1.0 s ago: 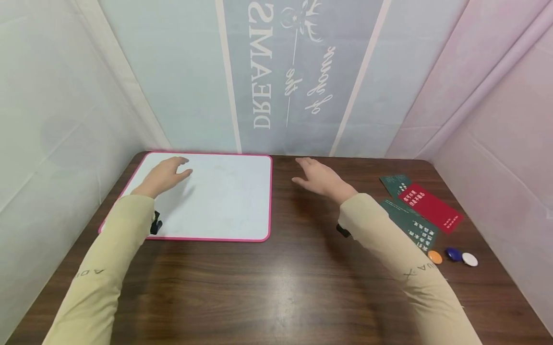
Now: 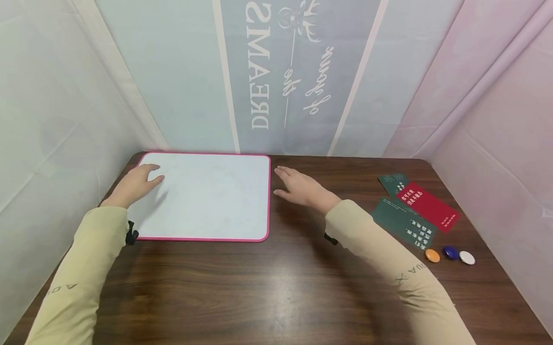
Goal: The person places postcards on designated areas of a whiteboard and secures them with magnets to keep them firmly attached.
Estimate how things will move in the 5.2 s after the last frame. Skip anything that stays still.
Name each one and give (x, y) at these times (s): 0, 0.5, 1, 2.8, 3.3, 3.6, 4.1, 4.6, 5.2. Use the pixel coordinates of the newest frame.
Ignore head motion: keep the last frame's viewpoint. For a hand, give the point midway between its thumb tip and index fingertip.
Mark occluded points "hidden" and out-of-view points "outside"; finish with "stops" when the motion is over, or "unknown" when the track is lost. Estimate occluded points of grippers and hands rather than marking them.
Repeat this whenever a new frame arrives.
pink-framed whiteboard: (196, 195) (196, 195) (196, 195) (196, 195) (196, 195) (197, 196) (200, 198) (204, 201) (210, 203)
left hand: (160, 173) (148, 174) (137, 178) unknown

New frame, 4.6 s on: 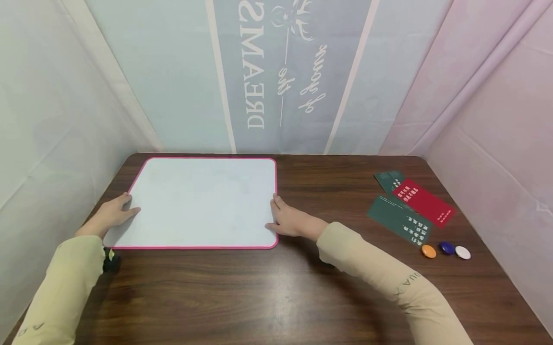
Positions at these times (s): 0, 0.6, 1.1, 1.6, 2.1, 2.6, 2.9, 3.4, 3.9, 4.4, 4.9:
pink-framed whiteboard: (201, 201) (207, 204) (212, 206) (219, 209) (227, 212) (233, 215) (238, 215) (245, 217) (252, 219) (258, 220) (262, 222)
left hand: (132, 204) (138, 207) (142, 211) (148, 214) (156, 218) (162, 220) (167, 220) (173, 222) (180, 223) (185, 226) unknown

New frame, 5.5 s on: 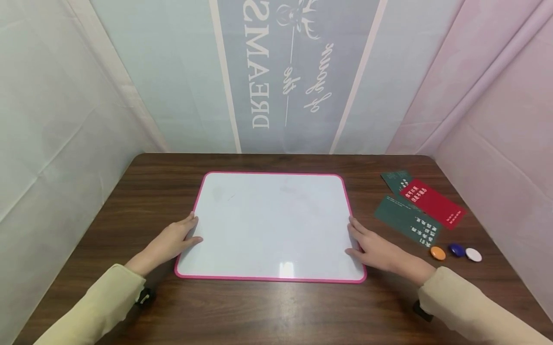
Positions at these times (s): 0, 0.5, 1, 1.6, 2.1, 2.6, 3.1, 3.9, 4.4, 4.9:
pink-framed whiteboard: (272, 224) (277, 227) (282, 230) (286, 233) (288, 236) stops
left hand: (200, 231) (204, 234) (208, 239) (212, 243) unknown
right hand: (351, 242) (356, 244) (363, 248) (368, 253) (372, 257) (373, 259) (374, 258) (376, 247) (381, 228) (394, 217)

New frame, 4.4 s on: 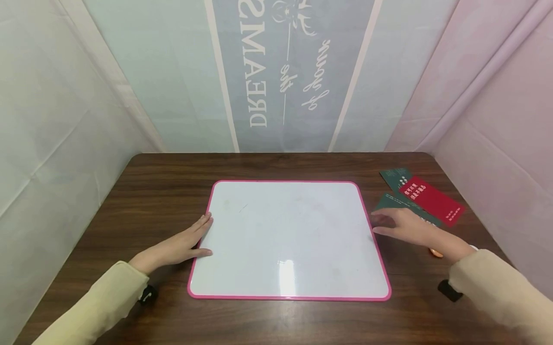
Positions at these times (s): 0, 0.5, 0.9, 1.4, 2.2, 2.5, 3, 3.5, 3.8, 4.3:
dark green postcard with white text: (399, 206) (399, 206) (399, 206) (399, 206) (403, 220) (404, 220) (404, 220) (404, 218) (405, 216) (407, 214)
right hand: (379, 226) (393, 215) (401, 209) (408, 209) (410, 212) (410, 211) (411, 210) (415, 203) (417, 199) (418, 195)

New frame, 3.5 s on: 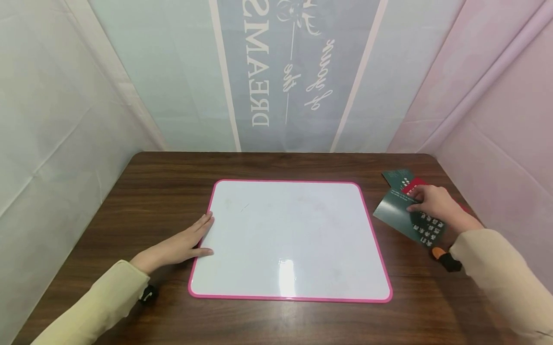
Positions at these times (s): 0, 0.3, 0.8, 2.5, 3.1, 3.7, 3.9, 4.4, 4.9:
dark green postcard with white text: (410, 218) (412, 217) (414, 214) (373, 227) (351, 222) (333, 220) (327, 219) (309, 219) (291, 216)
right hand: (417, 204) (420, 201) (421, 196) (389, 199) (369, 202) (351, 204) (344, 205) (327, 208) (311, 211)

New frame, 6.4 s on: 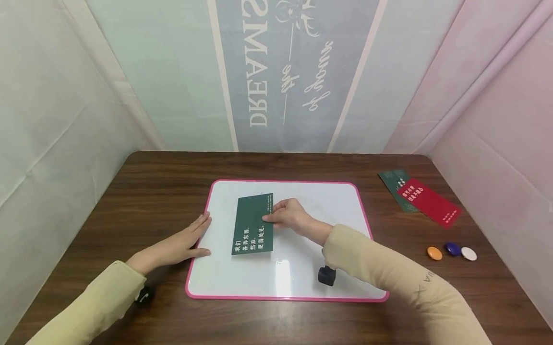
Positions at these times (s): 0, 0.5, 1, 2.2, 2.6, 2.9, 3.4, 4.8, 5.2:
dark green postcard with white text: (253, 223) (244, 224) (240, 225) (234, 231) stops
right hand: (271, 218) (262, 218) (257, 222) (254, 229) (257, 232) (264, 231) (282, 231) (336, 210) (354, 211)

